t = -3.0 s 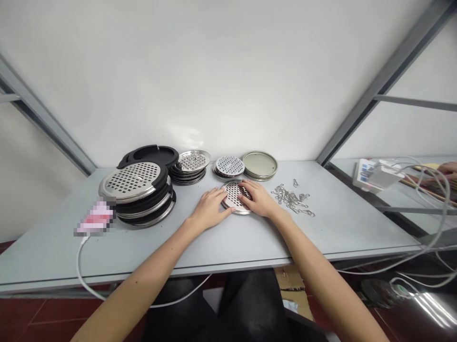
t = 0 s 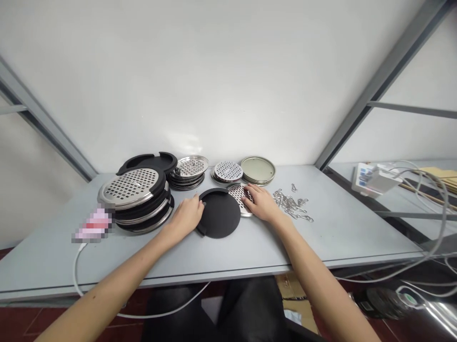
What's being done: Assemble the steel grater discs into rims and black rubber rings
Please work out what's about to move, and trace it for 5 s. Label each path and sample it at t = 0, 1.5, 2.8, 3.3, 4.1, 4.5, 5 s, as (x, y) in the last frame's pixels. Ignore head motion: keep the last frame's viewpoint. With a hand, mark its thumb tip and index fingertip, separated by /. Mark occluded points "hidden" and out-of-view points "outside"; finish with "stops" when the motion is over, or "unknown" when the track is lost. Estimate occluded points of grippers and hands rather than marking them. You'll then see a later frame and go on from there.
steel grater disc in steel rim: (241, 199) (239, 197) (224, 203) stops
black rubber ring base: (217, 213) (205, 204) (207, 203) (208, 203) (210, 203) (216, 208) (221, 207)
left hand: (200, 202)/(202, 206) (215, 215)/(210, 199) (210, 211)/(213, 203) (211, 211)/(213, 198) (210, 213)/(209, 197) (215, 228)/(216, 203) (221, 224)/(219, 199)
right hand: (242, 197)/(242, 188) (234, 208)/(230, 202) (230, 208)/(230, 191) (228, 220)/(230, 189) (233, 224)/(232, 189) stops

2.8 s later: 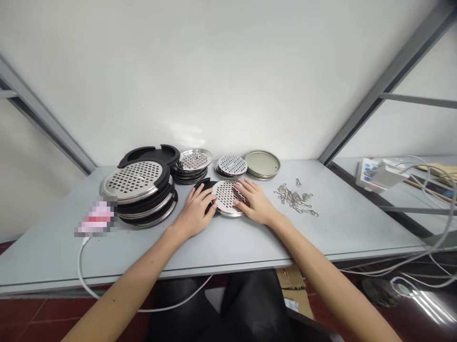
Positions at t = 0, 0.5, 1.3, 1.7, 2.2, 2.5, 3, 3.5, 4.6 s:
black rubber ring base: (212, 197) (213, 197) (215, 197) (222, 202) (227, 201) stops
left hand: (216, 205)/(218, 198) (216, 205)/(217, 192) (215, 207)/(213, 191) (220, 223)/(221, 197) (226, 218)/(224, 193) (229, 215)/(227, 191) (222, 212)/(218, 188) (222, 212)/(217, 183) (224, 214)/(218, 188)
right hand: (235, 202)/(234, 185) (233, 215)/(235, 183) (238, 218)/(237, 183) (239, 221)/(235, 184) (239, 218)/(237, 182) (241, 214)/(239, 180) (245, 212)/(243, 181) (243, 212)/(240, 182) (239, 214)/(238, 179)

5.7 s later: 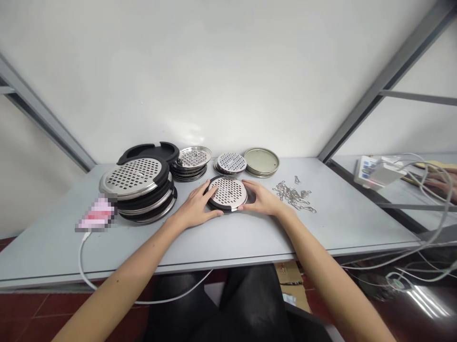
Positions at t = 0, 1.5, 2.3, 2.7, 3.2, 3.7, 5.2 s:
steel grater disc in steel rim: (228, 193) (228, 188) (231, 185) (178, 151) (129, 164) stops
black rubber ring base: (226, 195) (226, 193) (229, 189) (175, 158) (126, 169) stops
left hand: (221, 213)/(216, 186) (221, 205)/(220, 187) (219, 198)/(223, 185) (162, 176)/(165, 150) (120, 193)/(120, 176) (131, 193)/(132, 172) (217, 204)/(216, 194)
right hand: (238, 211)/(235, 184) (246, 191)/(242, 179) (248, 184)/(246, 171) (253, 180)/(247, 170) (249, 183)/(243, 175) (248, 183)/(241, 177) (238, 199)/(235, 193)

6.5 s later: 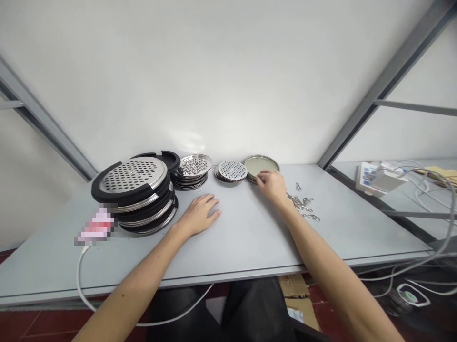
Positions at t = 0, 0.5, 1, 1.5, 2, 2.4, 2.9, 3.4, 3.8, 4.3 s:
greenish round metal rim tray: (261, 167) (270, 164) (231, 192) (220, 206) stops
left hand: (219, 211)/(220, 202) (220, 212)/(220, 199) (205, 193)/(205, 176) (221, 224)/(213, 189) (218, 227)/(213, 193) stops
right hand: (258, 177)/(256, 178) (284, 163)/(280, 163) (253, 178)/(248, 182) (233, 219)/(228, 211) (235, 224)/(230, 190) (235, 211)/(231, 191) (238, 199)/(237, 181) (239, 197)/(240, 175) (242, 194)/(245, 169) (245, 190)/(246, 168)

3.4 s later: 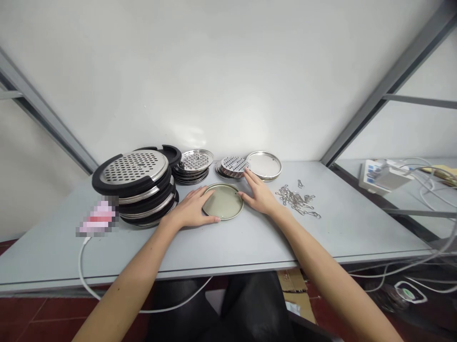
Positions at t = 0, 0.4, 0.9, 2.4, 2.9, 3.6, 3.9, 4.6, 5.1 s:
perforated steel grater disc: (235, 164) (237, 163) (233, 163) (227, 178) (226, 195) (226, 199) (226, 201) (222, 204) (222, 204)
right hand: (240, 193)/(241, 171) (243, 189)/(246, 165) (246, 185)/(248, 163) (243, 181)/(240, 184) (239, 190)/(237, 194) (240, 192)/(235, 189) (238, 192)/(234, 190) (231, 196)/(228, 190) (232, 200)/(227, 191)

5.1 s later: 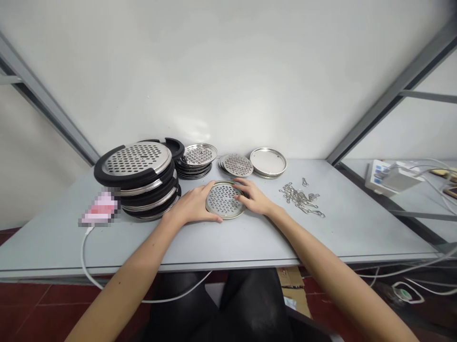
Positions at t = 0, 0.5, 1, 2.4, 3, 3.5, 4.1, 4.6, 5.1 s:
greenish round metal rim tray: (225, 200) (226, 201) (233, 208) (231, 210) (230, 209) (228, 204) stops
perforated steel grater disc: (225, 199) (226, 201) (233, 208) (231, 210) (230, 209) (228, 204) stops
left hand: (221, 221)/(220, 182) (223, 215)/(218, 188) (222, 200)/(219, 197) (230, 218)/(229, 191) (227, 233)/(228, 186) stops
right hand: (235, 196)/(230, 187) (247, 191)/(236, 187) (246, 196)/(236, 195) (243, 195)/(231, 194) (236, 198)/(229, 190) (230, 198)/(227, 186) stops

